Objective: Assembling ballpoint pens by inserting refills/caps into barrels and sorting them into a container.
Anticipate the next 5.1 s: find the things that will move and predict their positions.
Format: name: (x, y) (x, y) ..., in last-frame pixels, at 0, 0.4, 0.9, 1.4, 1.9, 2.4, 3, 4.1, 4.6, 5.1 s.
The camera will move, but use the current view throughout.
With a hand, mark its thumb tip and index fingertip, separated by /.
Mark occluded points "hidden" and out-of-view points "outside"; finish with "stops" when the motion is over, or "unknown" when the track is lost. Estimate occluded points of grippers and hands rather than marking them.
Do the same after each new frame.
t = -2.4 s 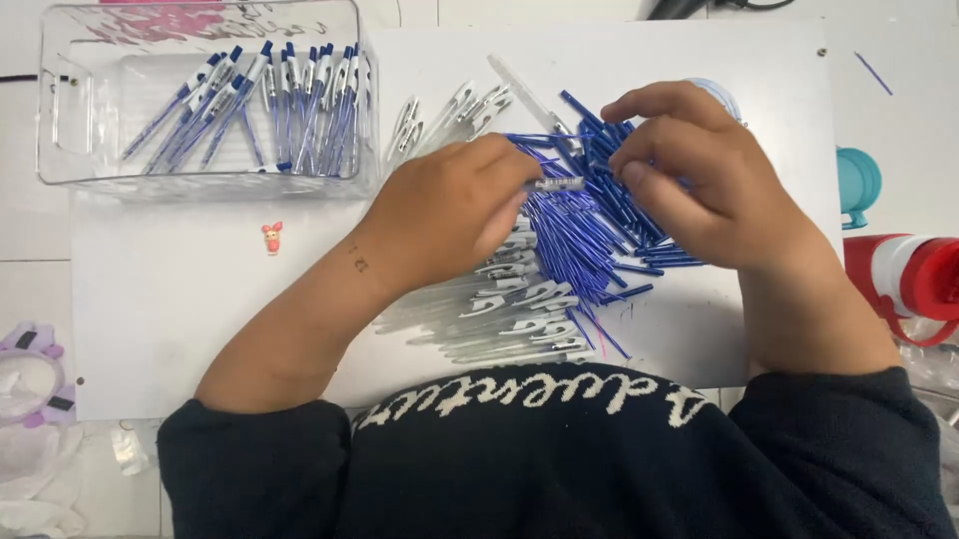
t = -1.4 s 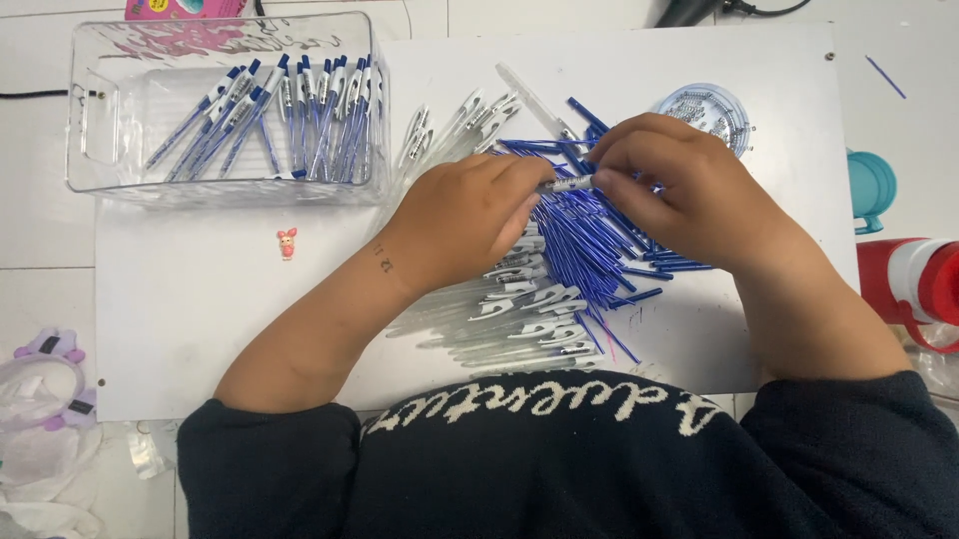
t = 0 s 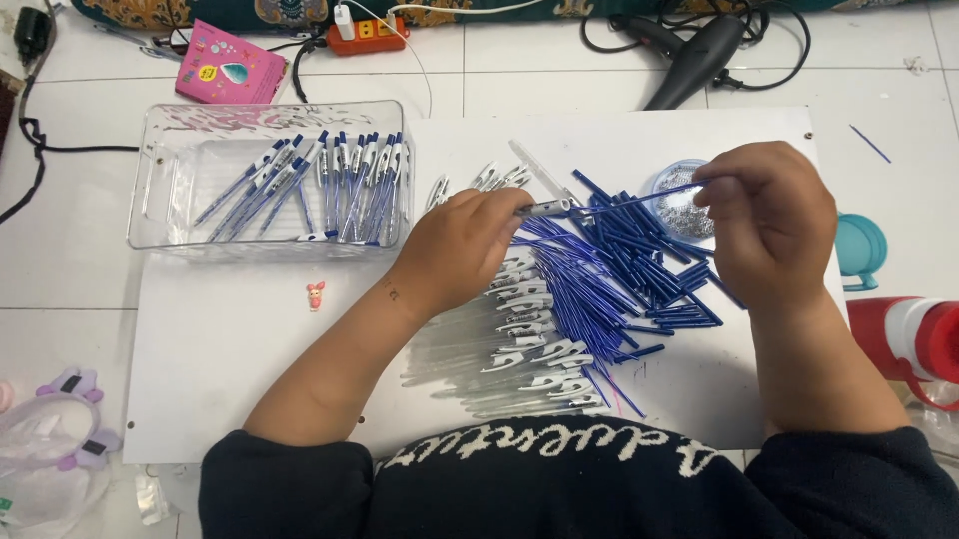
clear pen barrel with white clip: (539, 210) (540, 215) (551, 224) (555, 215) (552, 217) (551, 216) (570, 233) hidden hidden hidden
dark blue pen plunger cap: hidden hidden hidden hidden (619, 197) (598, 212) (603, 233) hidden hidden hidden
left hand: (516, 225)/(526, 212) (519, 232)/(531, 216) (529, 234)/(543, 218) (523, 226)/(539, 209) (528, 234)/(546, 211) (525, 225)/(544, 208) (537, 238)/(560, 223) (359, 153)/(344, 124) (492, 243)/(496, 231) (491, 239)/(495, 236)
right hand: (725, 177)/(705, 179) (747, 168)/(725, 171) (639, 201)/(632, 171) (617, 226)/(619, 220) (625, 204)/(624, 193) (625, 202)/(614, 200) (620, 223)/(603, 205) (722, 145)/(751, 112) (697, 196)/(681, 175) (691, 194)/(680, 185)

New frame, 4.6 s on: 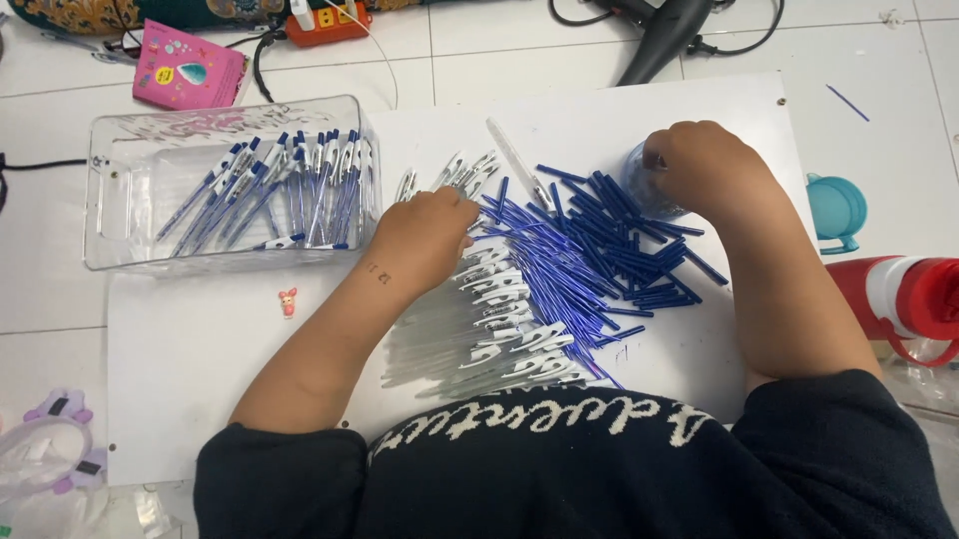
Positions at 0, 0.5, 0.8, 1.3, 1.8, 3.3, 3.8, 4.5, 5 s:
clear pen barrel with white clip: hidden hidden hidden (540, 225) (541, 232) (494, 184) (498, 186) (501, 193) (505, 196)
thin blue ink refill: hidden hidden hidden hidden hidden (579, 151) (578, 177) (520, 180) hidden
left hand: (461, 237)/(466, 224) (461, 233)/(466, 229) (487, 224)/(502, 208) (524, 242)/(536, 219) (528, 242)/(543, 230) (491, 201)/(503, 164) (495, 205)/(510, 171) (502, 208)/(513, 174) (500, 206)/(515, 182)
right hand: (668, 173)/(651, 153) (661, 173)/(651, 163) (635, 155)/(622, 134) (566, 223)/(554, 213) (556, 235)/(535, 205) (636, 177)/(631, 168) (642, 181)/(642, 174) (585, 164)/(578, 144) (570, 168)/(564, 163)

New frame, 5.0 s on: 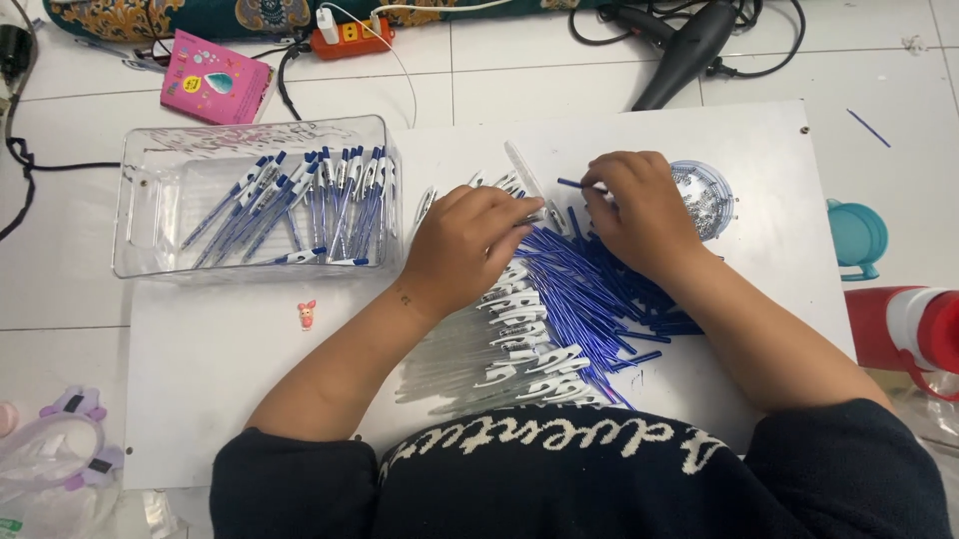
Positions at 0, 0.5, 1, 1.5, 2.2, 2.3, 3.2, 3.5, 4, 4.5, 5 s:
clear pen barrel with white clip: (529, 217) (529, 208) (552, 224) hidden hidden hidden hidden hidden hidden hidden hidden
clear pen barrel with white clip: hidden hidden hidden hidden hidden hidden hidden (483, 220) (502, 227) stops
dark blue pen plunger cap: (578, 184) (573, 203) (572, 221) hidden hidden hidden hidden hidden hidden hidden hidden
left hand: (523, 227)/(539, 204) (522, 223)/(537, 195) (526, 234)/(557, 212) (506, 223)/(540, 209) (374, 169)/(348, 115) (386, 171)/(369, 141) (454, 228)/(442, 231) (490, 228)/(483, 230) (513, 238)/(501, 242) (510, 231)/(507, 218) (506, 234)/(509, 214)
right hand: (592, 190)/(587, 184) (600, 202)/(586, 197) (588, 220)/(574, 215) (588, 230)/(589, 171) (692, 126)/(705, 97) (700, 129)/(708, 112) (647, 207)/(661, 188) (657, 207)/(664, 192) (680, 191)/(673, 196) (679, 178)/(680, 169) (685, 204)/(680, 190)

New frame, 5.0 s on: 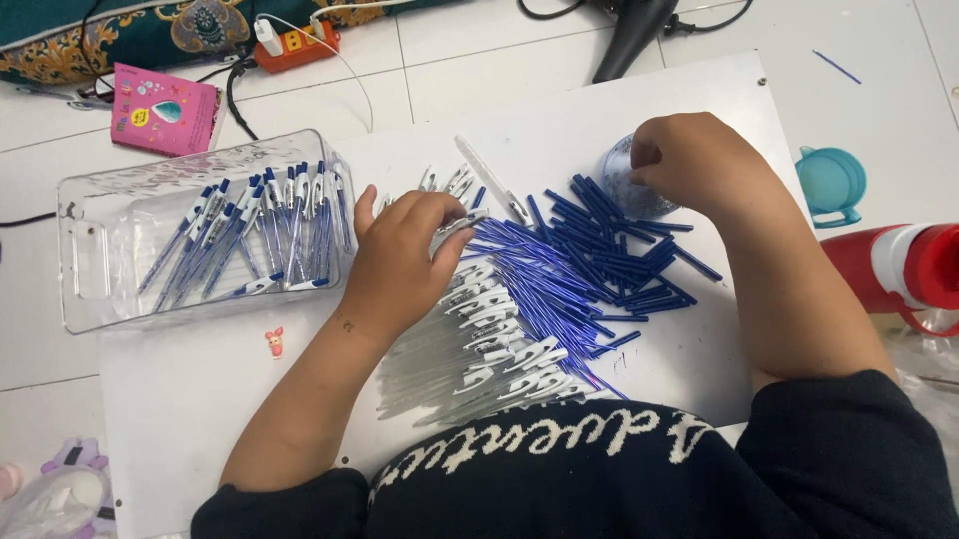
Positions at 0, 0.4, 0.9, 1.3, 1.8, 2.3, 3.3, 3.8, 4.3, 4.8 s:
clear pen barrel with white clip: (458, 223) (459, 227) (494, 228) (501, 234) (463, 204) (409, 174) (481, 217) (469, 203) (477, 211) (508, 229)
thin blue ink refill: hidden hidden hidden hidden hidden (526, 170) (522, 200) hidden hidden hidden
dark blue pen plunger cap: hidden hidden hidden hidden hidden hidden hidden (555, 192) (524, 200) hidden
left hand: (464, 235)/(464, 214) (462, 239)/(466, 216) (485, 241)/(493, 216) (497, 245)/(507, 225) (466, 216)/(464, 197) (415, 187)/(409, 161) (479, 227)/(477, 210) (467, 216)/(470, 193) (476, 221)/(479, 196) (493, 238)/(502, 220)
right hand: (648, 177)/(642, 162) (648, 179)/(642, 167) (558, 202)/(548, 190) (531, 230)/(520, 213) (526, 246)/(518, 241) (592, 155)/(579, 156) (546, 197)/(540, 175) (563, 198)/(563, 187) (534, 199)/(523, 194) (529, 226)/(520, 212)

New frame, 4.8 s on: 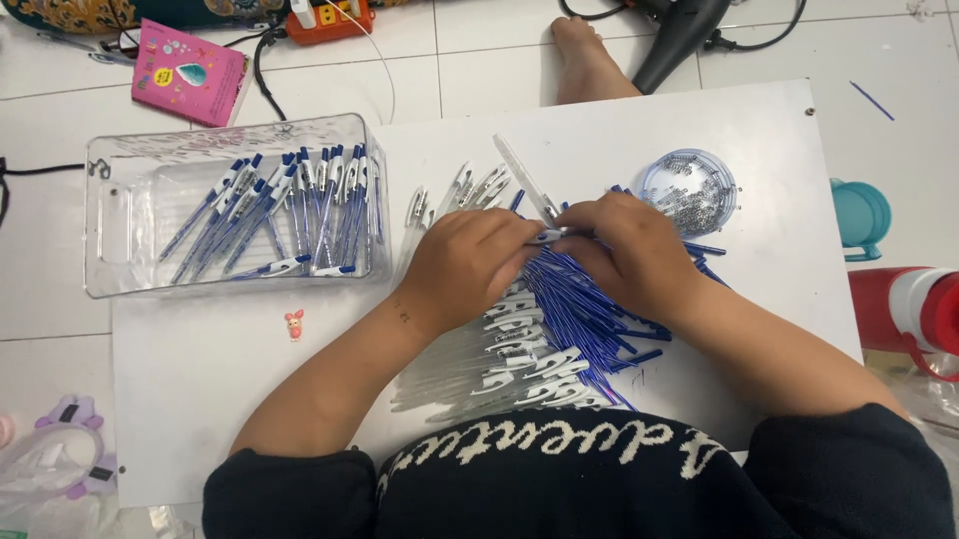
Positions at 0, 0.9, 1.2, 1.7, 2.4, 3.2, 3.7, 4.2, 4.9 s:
clear pen barrel with white clip: (545, 237) (550, 251) (363, 125) (336, 152) (300, 188) stops
left hand: (530, 244)/(541, 227) (541, 261)/(549, 240) (366, 143)/(371, 111) (346, 180)/(330, 143) (426, 251)/(442, 234) (449, 224)/(454, 208) (452, 221)/(464, 199) (451, 220)/(465, 194) (457, 223)/(477, 197)
right hand: (566, 236)/(559, 221) (563, 248)/(578, 260) (653, 146)/(661, 122) (656, 186)/(666, 178) (658, 188)/(658, 187) (688, 179)/(671, 169) (676, 183)/(678, 176) (688, 185)/(677, 168) (665, 179)/(675, 183)

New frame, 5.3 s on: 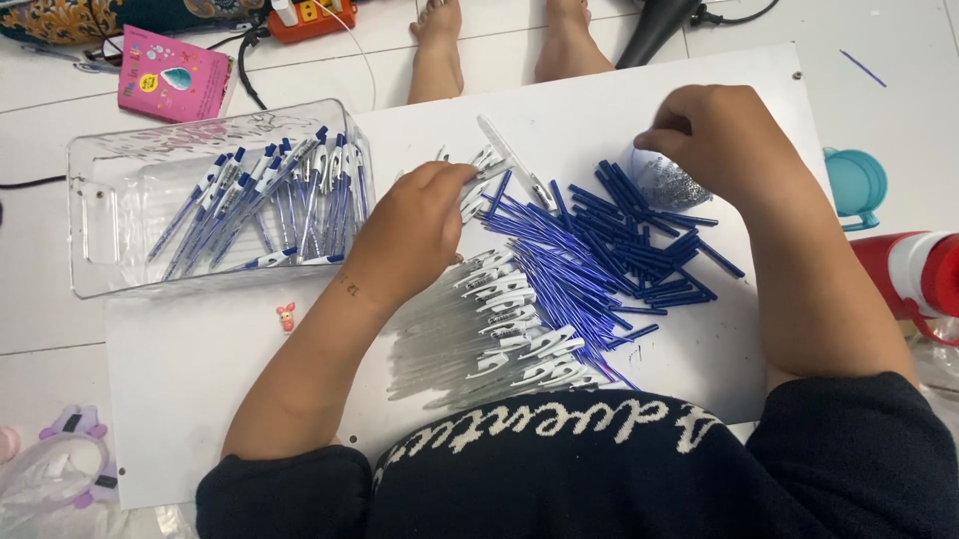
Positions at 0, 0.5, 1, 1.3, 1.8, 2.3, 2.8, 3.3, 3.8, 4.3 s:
clear pen barrel with white clip: (479, 177) (534, 201) (537, 202) (494, 161) (497, 164) (479, 156) (521, 185) (500, 169) (509, 174) (518, 179)
thin blue ink refill: hidden hidden hidden hidden hidden (591, 132) (572, 173) hidden hidden hidden
left hand: (448, 205)/(473, 172) (482, 222)/(525, 188) (489, 223)/(525, 194) (480, 198)/(485, 165) (479, 198)/(485, 166) (457, 184)/(468, 154) (476, 207)/(509, 181) (468, 193)/(487, 165) (473, 196)/(493, 170) (477, 204)/(502, 174)
right hand: (641, 141)/(661, 148) (592, 184)/(580, 170) (577, 197)/(548, 175) (567, 225)/(564, 205) (553, 239)/(552, 225) (676, 127)/(660, 124) (607, 167)/(604, 168) (602, 193)/(600, 186) (593, 186)/(589, 173) (603, 162)/(601, 157)

